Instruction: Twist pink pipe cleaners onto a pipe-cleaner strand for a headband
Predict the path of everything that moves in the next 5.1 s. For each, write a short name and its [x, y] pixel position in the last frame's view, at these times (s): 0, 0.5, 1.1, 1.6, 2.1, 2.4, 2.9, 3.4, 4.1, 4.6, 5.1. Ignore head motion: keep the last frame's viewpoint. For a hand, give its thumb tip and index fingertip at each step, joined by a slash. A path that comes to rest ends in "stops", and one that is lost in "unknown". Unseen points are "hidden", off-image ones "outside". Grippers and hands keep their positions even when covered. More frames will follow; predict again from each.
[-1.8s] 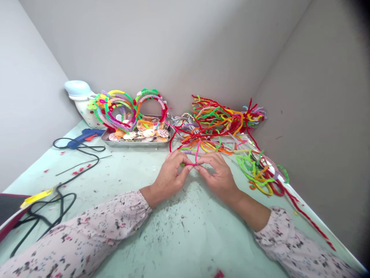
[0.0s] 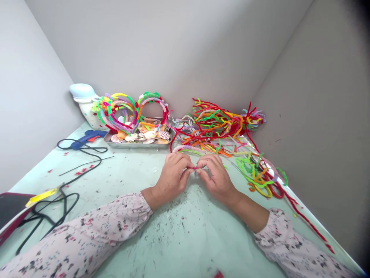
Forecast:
pink pipe cleaner: [194, 168] [196, 172] [198, 174] [198, 178] [202, 179] [201, 179] [202, 180] [199, 179] stops
multicolored pipe-cleaner headband strand: [188, 148] [189, 147] [189, 150] [191, 156] stops

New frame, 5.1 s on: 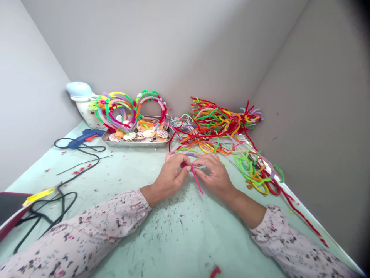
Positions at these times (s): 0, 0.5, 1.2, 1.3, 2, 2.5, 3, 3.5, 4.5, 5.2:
pink pipe cleaner: [195, 177] [197, 176] [197, 166] [197, 164] [197, 162] [197, 161] [195, 162] [191, 159] [182, 149] [193, 163]
left hand: [190, 167]/[190, 167] [190, 166]/[190, 168] [190, 167]/[191, 168] [190, 167]/[191, 168] [190, 170]/[191, 167] [192, 169]/[190, 167] [194, 170]/[191, 170] [192, 167]/[187, 172] [184, 159]/[182, 164] [194, 172]/[189, 179]
right hand: [194, 169]/[192, 166] [194, 169]/[193, 167] [194, 169]/[195, 169] [193, 169]/[195, 170] [196, 168]/[195, 167] [199, 166]/[196, 169] [199, 166]/[196, 168] [197, 166]/[195, 168] [214, 150]/[208, 149] [212, 152]/[210, 148]

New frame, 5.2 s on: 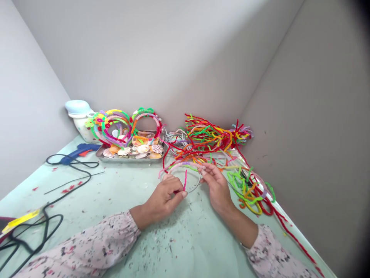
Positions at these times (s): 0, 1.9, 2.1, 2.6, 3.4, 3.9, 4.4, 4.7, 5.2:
pink pipe cleaner: [186, 181] [189, 174] stops
right hand: [204, 170]/[203, 165] [192, 180]/[190, 180] [191, 180]/[190, 180] [190, 181]/[189, 181] [191, 181]/[190, 181] [189, 184]/[187, 182] stops

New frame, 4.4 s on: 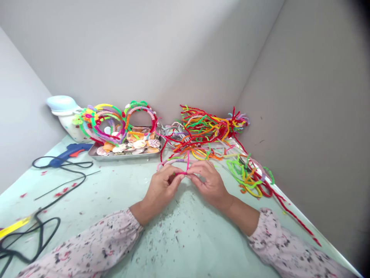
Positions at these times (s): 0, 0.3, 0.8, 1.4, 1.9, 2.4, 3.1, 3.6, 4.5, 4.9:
pink pipe cleaner: [188, 165] [188, 165] [188, 167] [186, 169] [185, 173] [186, 176] [189, 184] [190, 182] [184, 183] [186, 179]
multicolored pipe-cleaner headband strand: [180, 161] [180, 161] [179, 159] [177, 157] [177, 154] [177, 151] [179, 156] [180, 159] [183, 161] [184, 162]
right hand: [190, 176]/[186, 173] [190, 175]/[187, 173] [191, 175]/[187, 173] [191, 176]/[187, 174] [190, 176]/[187, 175] [191, 176]/[189, 176] [191, 177]/[189, 180] [193, 176]/[191, 177] [192, 174]/[188, 173] [194, 172]/[190, 170]

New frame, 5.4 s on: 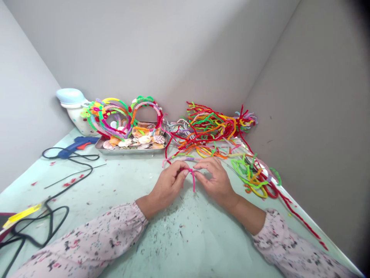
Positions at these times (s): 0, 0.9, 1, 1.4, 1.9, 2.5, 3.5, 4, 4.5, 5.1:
pink pipe cleaner: [193, 178] [193, 180] [194, 179] [194, 177] [194, 176] [193, 175] [193, 173] [194, 173] [196, 168] [195, 167]

